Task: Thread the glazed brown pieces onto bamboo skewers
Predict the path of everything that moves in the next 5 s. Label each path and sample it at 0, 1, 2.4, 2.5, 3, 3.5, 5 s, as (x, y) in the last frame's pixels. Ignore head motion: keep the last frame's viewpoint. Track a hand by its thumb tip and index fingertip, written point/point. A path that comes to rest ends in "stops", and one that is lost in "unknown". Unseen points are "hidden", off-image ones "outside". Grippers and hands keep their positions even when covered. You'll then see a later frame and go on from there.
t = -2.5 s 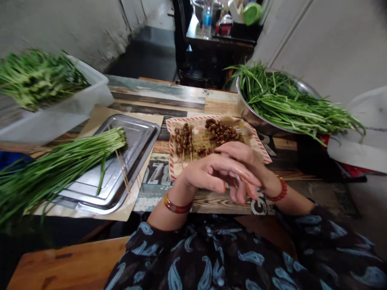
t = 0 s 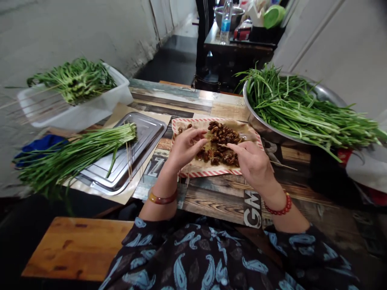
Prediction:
bamboo skewer: (251, 155) (263, 152) (248, 150) (249, 148) (251, 155) (253, 155) (249, 154)
glazed brown piece: hidden (222, 136) (222, 140) (213, 131) hidden hidden hidden
left hand: (207, 140)/(209, 132) (222, 139)/(223, 134) (223, 142)/(223, 138) (212, 133)/(212, 130) (195, 152)/(194, 151) (207, 146)/(208, 146) (195, 158)/(195, 156)
right hand: (241, 152)/(228, 144) (250, 150)/(240, 143) (243, 155)/(234, 145) (245, 154)/(237, 143) (244, 153)/(237, 145) (245, 152)/(236, 145) (243, 153)/(234, 146)

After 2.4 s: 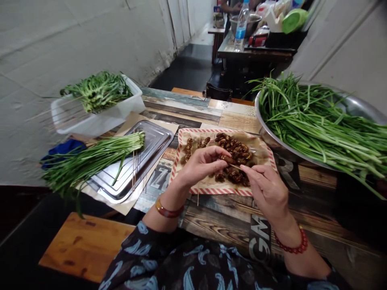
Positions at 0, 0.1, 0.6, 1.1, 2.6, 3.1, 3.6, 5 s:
bamboo skewer: (257, 172) (258, 171) (260, 179) (263, 179) (258, 177) (266, 176) (261, 171) (268, 179)
glazed brown piece: (227, 160) (218, 149) hidden hidden hidden hidden hidden hidden
left hand: (228, 164)/(229, 157) (217, 152)/(217, 148) (197, 168)/(197, 167) (212, 161)/(214, 161) (198, 175)/(198, 172) (230, 156)/(232, 144) (221, 151)/(223, 145) (227, 155)/(224, 150)
right hand: (251, 177)/(240, 166) (253, 175)/(244, 164) (252, 175)/(244, 166) (253, 174)/(243, 165) (250, 175)/(241, 166) (257, 173)/(248, 162) (254, 175)/(247, 163) (255, 173)/(245, 166)

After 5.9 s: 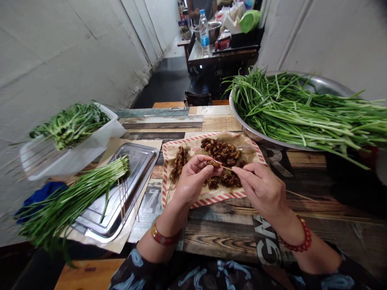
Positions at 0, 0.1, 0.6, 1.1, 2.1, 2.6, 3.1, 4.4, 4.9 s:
bamboo skewer: (257, 180) (256, 180) (254, 180) (249, 180) (234, 175) (236, 179) (235, 175) (241, 174) (239, 172)
glazed brown piece: (215, 164) (215, 165) (217, 164) (215, 166) (217, 172) (220, 175) (215, 169) (233, 169) (234, 170)
left hand: (215, 167)/(212, 161) (216, 168)/(213, 162) (216, 167)/(214, 157) (216, 168)/(217, 163) (218, 172)/(222, 171) (220, 174)/(226, 173) (214, 170)/(217, 165) (208, 178)/(206, 178) (200, 162)/(201, 155)
right hand: (243, 175)/(233, 169) (241, 176)/(232, 169) (241, 176)/(231, 169) (240, 177)/(231, 170) (235, 177)/(232, 177) (235, 177)/(236, 179) (236, 176)/(234, 176) (242, 173)/(238, 173) (242, 176)/(238, 175)

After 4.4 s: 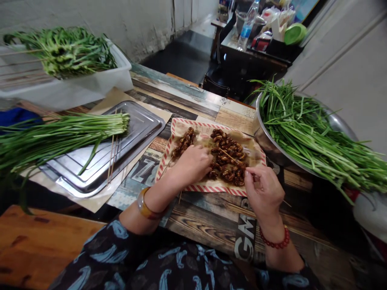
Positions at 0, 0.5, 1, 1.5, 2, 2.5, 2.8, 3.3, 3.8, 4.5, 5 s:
bamboo skewer: (248, 172) (247, 170) (248, 169) (248, 170) (249, 172) (248, 171) (248, 171) (246, 170) (242, 170) (239, 172) (239, 173)
glazed brown piece: hidden (213, 144) (216, 143) (216, 142) (217, 144) (218, 145) (219, 145) (221, 149) (222, 149) (224, 154) (231, 162)
left hand: (210, 167)/(207, 166) (218, 147)/(218, 141) (217, 147)/(221, 135) (214, 142)/(207, 138) (216, 144)/(208, 139) (218, 146)/(210, 141) (219, 148)/(211, 142) (223, 150)/(216, 144) (223, 149)/(224, 146) (226, 153)/(228, 151) (227, 154)/(229, 152)
right hand: (249, 173)/(246, 171) (248, 175)/(247, 173) (249, 174)/(247, 172) (249, 174)/(248, 172) (250, 175)/(247, 172) (250, 174)/(247, 171) (249, 175)/(247, 171) (247, 175)/(244, 172) (246, 173)/(244, 173) (241, 174)/(239, 176) (241, 173)/(240, 175)

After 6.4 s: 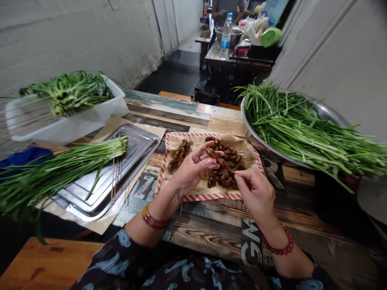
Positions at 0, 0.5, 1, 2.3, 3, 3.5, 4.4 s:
bamboo skewer: (236, 172) (232, 175) (232, 176) (235, 174) (248, 166) (246, 167) (237, 171)
glazed brown piece: (211, 152) (214, 160) (226, 171) hidden hidden hidden (220, 159)
glazed brown piece: hidden hidden hidden hidden (213, 181) (214, 175) (200, 146)
left hand: (215, 160)/(216, 145) (220, 167)/(222, 162) (228, 174)/(229, 169) (213, 158)/(216, 154) (217, 175)/(214, 174) (215, 179)/(214, 177) (199, 149)/(204, 142)
right hand: (238, 175)/(236, 177) (235, 177)/(231, 177) (233, 177)/(230, 180) (237, 176)/(234, 179) (250, 170)/(247, 171) (249, 170)/(246, 171) (240, 175)/(237, 175)

